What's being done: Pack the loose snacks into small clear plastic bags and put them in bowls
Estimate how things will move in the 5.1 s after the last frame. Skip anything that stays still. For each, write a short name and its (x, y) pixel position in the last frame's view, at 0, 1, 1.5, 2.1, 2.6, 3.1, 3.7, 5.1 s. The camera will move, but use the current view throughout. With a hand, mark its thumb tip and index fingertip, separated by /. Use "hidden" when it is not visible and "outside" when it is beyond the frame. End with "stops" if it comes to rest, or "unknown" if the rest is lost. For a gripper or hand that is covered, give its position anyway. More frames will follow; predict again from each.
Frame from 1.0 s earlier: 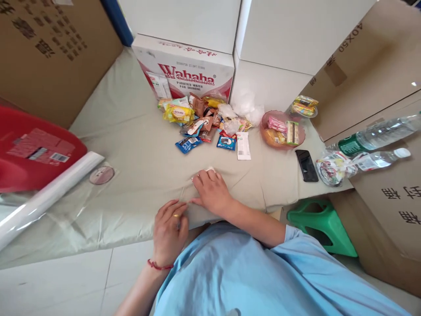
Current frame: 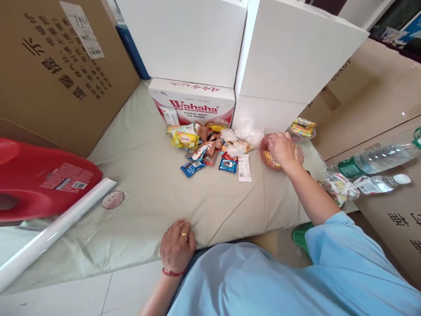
thin clear plastic sheet: (228, 136) (228, 194) (220, 195) (220, 196) (208, 194) (215, 206) (223, 200) (236, 204)
left hand: (187, 229)/(191, 224) (227, 201)/(224, 204) (223, 207)/(216, 209) (215, 205)/(214, 209) (204, 207)/(205, 210) (204, 201)/(203, 205) (214, 198)/(212, 205) (238, 215)/(234, 201)

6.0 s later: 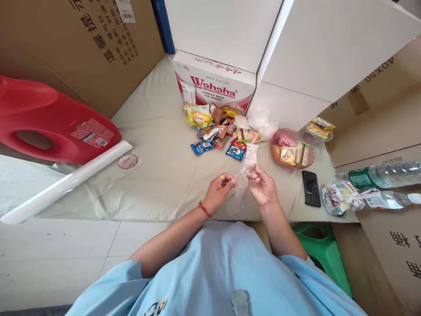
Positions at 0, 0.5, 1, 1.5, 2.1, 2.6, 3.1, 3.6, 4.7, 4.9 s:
thin clear plastic sheet: (242, 180) (222, 181) (208, 173) (212, 179) (224, 182) (213, 181) (205, 182) (214, 185) (220, 184) (218, 184)
left hand: (237, 180)/(233, 184) (220, 176)/(219, 181) (214, 182)/(213, 185) (184, 177)/(179, 180) (207, 179)/(212, 180) (189, 187)/(195, 187) (177, 202)/(184, 202) (191, 184)/(199, 178) (213, 177)/(216, 166) (214, 178)/(217, 166)
right hand: (257, 164)/(254, 165) (235, 178)/(237, 182) (220, 179)/(221, 181) (247, 176)/(250, 180) (245, 174)/(245, 168) (236, 172)/(236, 171) (240, 173)/(237, 173) (246, 193)/(244, 198) (228, 195)/(231, 190) (220, 192)/(225, 191)

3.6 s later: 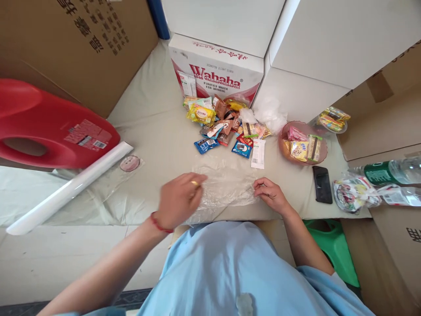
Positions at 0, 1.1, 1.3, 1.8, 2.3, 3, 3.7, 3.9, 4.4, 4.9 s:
blue cookie packet: (241, 148) (241, 148) (241, 148) (241, 148) (241, 148) (240, 148) (222, 179) (228, 175) stops
blue cookie packet: (207, 145) (207, 145) (207, 145) (207, 145) (207, 145) (207, 145) (207, 145) (203, 146) (214, 158) (222, 178)
left hand: (199, 186)/(207, 180) (221, 177)/(223, 164) (222, 178)/(224, 164) (221, 178)/(223, 164) (221, 178)/(223, 165) (213, 187)/(215, 174) (203, 186)/(206, 173) (198, 190)/(202, 176) (198, 191)/(201, 178) (192, 227)/(204, 215)
right hand: (257, 194)/(254, 198) (237, 196)/(239, 190) (229, 194)/(233, 191) (236, 203)/(243, 202) (241, 203)/(247, 200) (242, 155)/(242, 141) (222, 183)/(218, 171) (218, 152)/(208, 148) (220, 162)/(209, 151) (237, 198)/(230, 182)

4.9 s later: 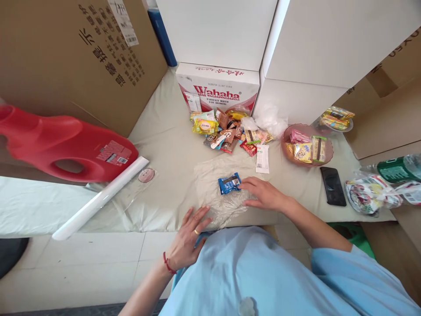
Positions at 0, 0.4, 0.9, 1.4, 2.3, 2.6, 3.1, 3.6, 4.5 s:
thin clear plastic sheet: (225, 191) (229, 189) (224, 176) (226, 174) (231, 182) (230, 182) (223, 184) (237, 179) (218, 180)
blue cookie packet: (233, 182) (233, 182) (233, 182) (233, 182) (235, 176) (235, 175) (234, 177) (240, 175) (223, 170)
blue cookie packet: (228, 184) (228, 184) (228, 184) (234, 183) (224, 185) (225, 185) (223, 187) (223, 179) (215, 183)
left hand: (202, 233)/(213, 220) (202, 208)/(205, 209) (176, 183)/(179, 178) (227, 187)/(235, 180) (214, 176)/(215, 158) (211, 191)/(218, 191) (212, 185)/(209, 187) (235, 190)/(240, 178) (202, 203)/(213, 194)
right hand: (244, 203)/(236, 188) (254, 191)/(250, 191) (242, 161)/(239, 159) (226, 165)/(226, 163) (235, 189)/(232, 191) (233, 189)/(224, 182) (231, 190)/(221, 188) (245, 184)/(241, 182) (215, 188)/(217, 180)

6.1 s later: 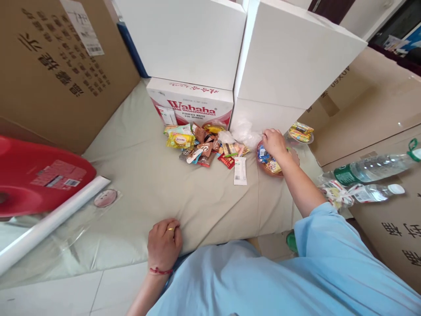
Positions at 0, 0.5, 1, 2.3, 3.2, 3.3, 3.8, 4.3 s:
thin clear plastic sheet: (226, 137) (220, 137) (225, 143) (225, 195) (225, 195) (225, 197) (218, 201) (211, 199)
left hand: (175, 227)/(180, 225) (172, 232)/(179, 230) (170, 231)/(177, 230) (207, 197)/(205, 201) (201, 198)/(197, 201) (200, 198)/(196, 201) (203, 203)/(199, 205) (192, 203)/(188, 207)
right hand: (261, 136)/(260, 138) (223, 141)/(221, 142) (229, 137)/(229, 140) (237, 192)/(239, 188) (247, 196)/(250, 196) (250, 201)/(253, 201) (224, 209)/(222, 206) (226, 207)/(225, 209)

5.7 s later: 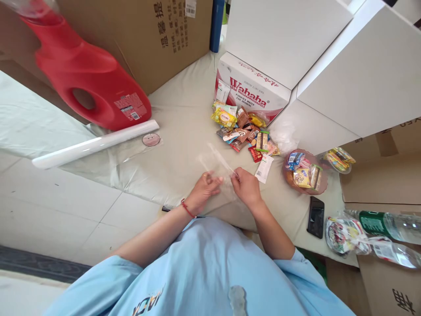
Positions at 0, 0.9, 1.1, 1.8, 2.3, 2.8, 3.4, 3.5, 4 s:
thin clear plastic sheet: (220, 169) (234, 189) (237, 192) (234, 191) (234, 191) (234, 191) (235, 196) (233, 196) (239, 180)
brown and white snack packet: (234, 135) (234, 135) (234, 135) (234, 135) (246, 164) (238, 182) (239, 185) stops
left hand: (220, 175)/(216, 173) (218, 167)/(216, 165) (222, 179)/(224, 172) (221, 186)/(225, 173) (222, 185)/(223, 168) (219, 187)/(221, 171) (200, 215)/(213, 207) (202, 215)/(209, 212) (214, 155)/(214, 153)
right hand: (234, 176)/(234, 179) (256, 184)/(255, 190) (262, 192)/(260, 198) (241, 134)/(244, 140) (253, 178)/(249, 180) (240, 188)/(240, 172) (253, 222)/(250, 209) (255, 225)/(251, 219) (266, 178)/(262, 181)

